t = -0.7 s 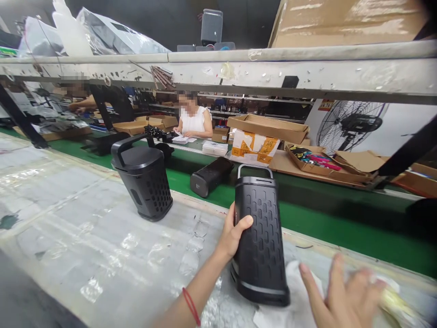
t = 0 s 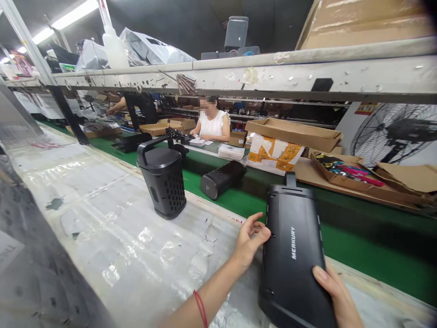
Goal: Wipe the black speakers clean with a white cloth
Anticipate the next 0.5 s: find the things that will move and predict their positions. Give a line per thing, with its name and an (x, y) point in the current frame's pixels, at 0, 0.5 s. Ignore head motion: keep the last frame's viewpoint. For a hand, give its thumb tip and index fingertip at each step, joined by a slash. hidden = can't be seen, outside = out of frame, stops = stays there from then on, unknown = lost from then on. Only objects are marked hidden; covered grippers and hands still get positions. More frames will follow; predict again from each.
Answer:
black speaker with handle: (294, 255) (277, 255)
right hand: (311, 256)/(300, 245) (304, 250)/(300, 235)

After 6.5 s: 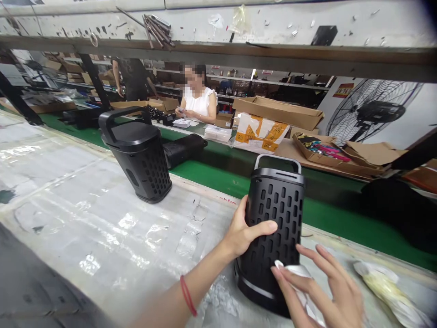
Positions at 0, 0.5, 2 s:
white cloth: (300, 288) hidden (282, 283)

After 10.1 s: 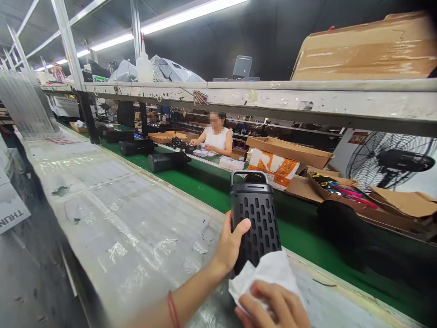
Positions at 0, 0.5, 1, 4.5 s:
black speaker with handle: (255, 232) (269, 247) (277, 240) (286, 259)
white cloth: hidden hidden (291, 226) outside
left hand: (248, 218)/(246, 212) (267, 245)/(254, 212) (277, 271)/(263, 214) (286, 313)/(244, 230)

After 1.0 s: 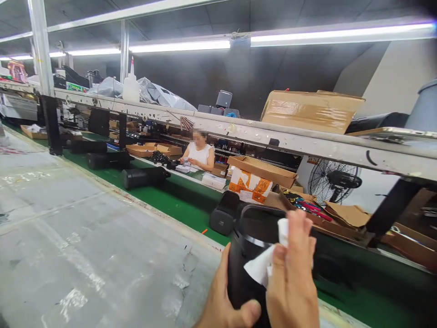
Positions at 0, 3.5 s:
black speaker with handle: (258, 269) (267, 288)
white cloth: (269, 257) outside
left hand: (260, 303)/(245, 240) outside/(228, 258)
right hand: (276, 245)/(291, 212) (279, 316)/(272, 281)

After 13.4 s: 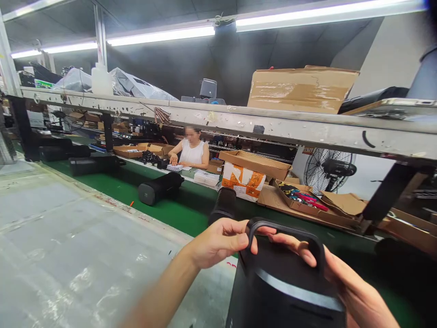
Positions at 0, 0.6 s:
black speaker with handle: (287, 287) (279, 280)
left hand: (251, 238)/(256, 258) (249, 247)/(251, 259)

